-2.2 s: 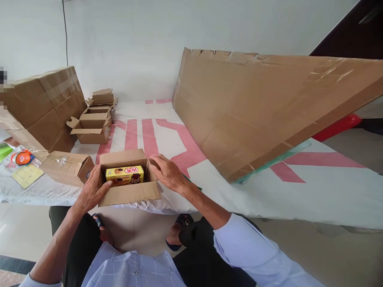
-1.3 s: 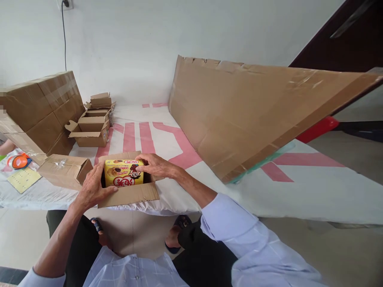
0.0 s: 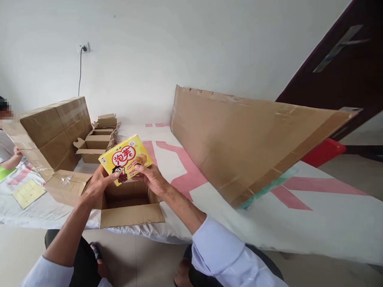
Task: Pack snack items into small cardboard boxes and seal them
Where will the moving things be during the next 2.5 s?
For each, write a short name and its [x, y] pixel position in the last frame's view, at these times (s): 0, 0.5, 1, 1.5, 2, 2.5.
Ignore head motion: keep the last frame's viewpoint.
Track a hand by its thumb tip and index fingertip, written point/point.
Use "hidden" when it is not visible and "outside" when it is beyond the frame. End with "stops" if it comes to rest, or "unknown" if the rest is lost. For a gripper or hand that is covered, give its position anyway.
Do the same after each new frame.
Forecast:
yellow snack box: [126, 159] [122, 157] [121, 157] [120, 157] [140, 155] [159, 154]
small open cardboard box: [129, 199] [129, 199] [129, 199] [129, 199] [133, 201] [137, 192]
left hand: [118, 171]/[117, 159] [116, 160]/[114, 159] [117, 159]/[112, 162] [117, 158]/[112, 161] [124, 201]/[123, 186] [119, 201]/[125, 203]
right hand: [135, 165]/[133, 161] [130, 164]/[131, 164] [128, 160]/[129, 163] [126, 161]/[128, 162] [150, 166]/[151, 161] [165, 166]/[170, 162]

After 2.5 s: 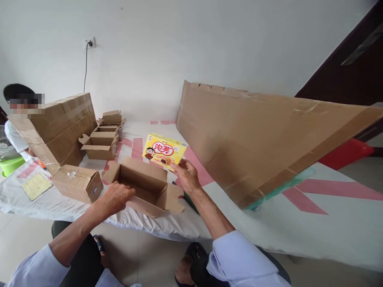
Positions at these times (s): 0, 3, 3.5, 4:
small open cardboard box: [141, 187] hidden [97, 157] [97, 157]
green utility knife: [190, 202] [185, 193] stops
right hand: [169, 163]/[175, 159] [186, 197]/[186, 194] stops

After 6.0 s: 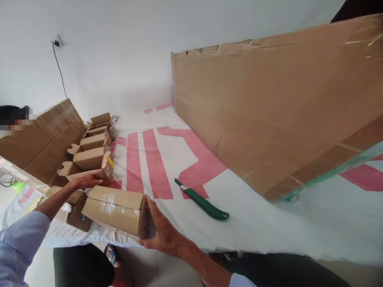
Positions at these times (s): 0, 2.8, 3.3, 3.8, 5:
small taped cardboard box with notched flaps: [116, 211] hidden [119, 211] [127, 212] [127, 212]
small taped cardboard box with round label: [72, 208] [69, 214] [42, 226] [38, 230] [38, 230]
green utility knife: [203, 203] [203, 203] [203, 203] [203, 203] [200, 194]
left hand: [106, 183]/[98, 187] [82, 195]/[85, 191] [75, 206]/[80, 196] [98, 209]/[99, 204] [94, 211]/[101, 207]

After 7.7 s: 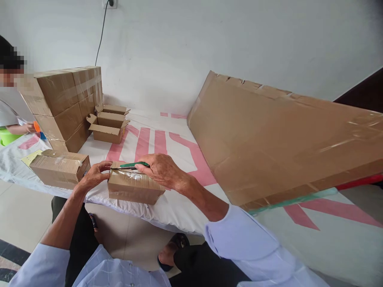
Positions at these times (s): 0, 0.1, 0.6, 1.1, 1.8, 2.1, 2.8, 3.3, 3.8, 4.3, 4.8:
green utility knife: [133, 166] [133, 166] [146, 164] [168, 165] [196, 191] [205, 191] [216, 191] stops
left hand: [115, 176]/[117, 166] [115, 176]/[118, 166] [116, 175]/[121, 171] [118, 176]/[121, 170] [119, 180]/[123, 164] [118, 179]/[121, 160] [116, 187]/[119, 156] [116, 181]/[116, 157] [119, 178]/[118, 159] [106, 164]/[111, 156] [103, 168]/[109, 160]
right hand: [137, 165]/[141, 173] [136, 166]/[141, 174] [146, 165]/[151, 174] [165, 165]/[171, 173] [195, 199]/[195, 195] [183, 186]/[183, 178] [151, 191]/[151, 156] [141, 181]/[145, 156] [154, 178]/[152, 159] [170, 176]/[163, 163] [139, 180]/[148, 184]

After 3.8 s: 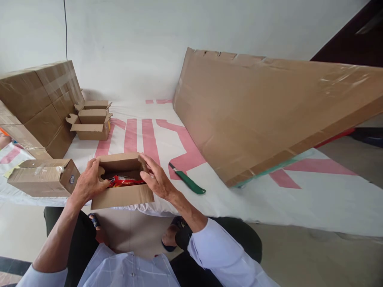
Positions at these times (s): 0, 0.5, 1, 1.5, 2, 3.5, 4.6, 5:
red snack bag: [124, 181] [124, 181] [124, 181] [116, 178] [121, 160] [119, 133] [116, 142] [117, 142]
left hand: [106, 180]/[103, 160] [89, 168]/[95, 158] [88, 173]/[94, 163] [93, 178]/[105, 166] [91, 170]/[98, 160] [117, 148]/[115, 139] [119, 153]/[116, 146] [122, 159]/[119, 152]
right hand: [140, 173]/[136, 153] [157, 168]/[148, 156] [126, 177]/[136, 180] [131, 177]/[135, 180] [134, 153]/[140, 162] [130, 146]/[132, 148] [130, 155]/[133, 153] [135, 149]/[137, 151]

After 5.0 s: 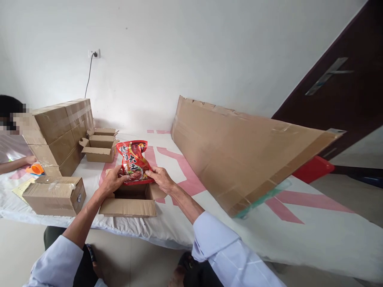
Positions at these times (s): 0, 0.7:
left hand: [132, 179]/[128, 172] [115, 221]/[121, 224]
right hand: [144, 171]/[145, 173] [148, 160]/[149, 165]

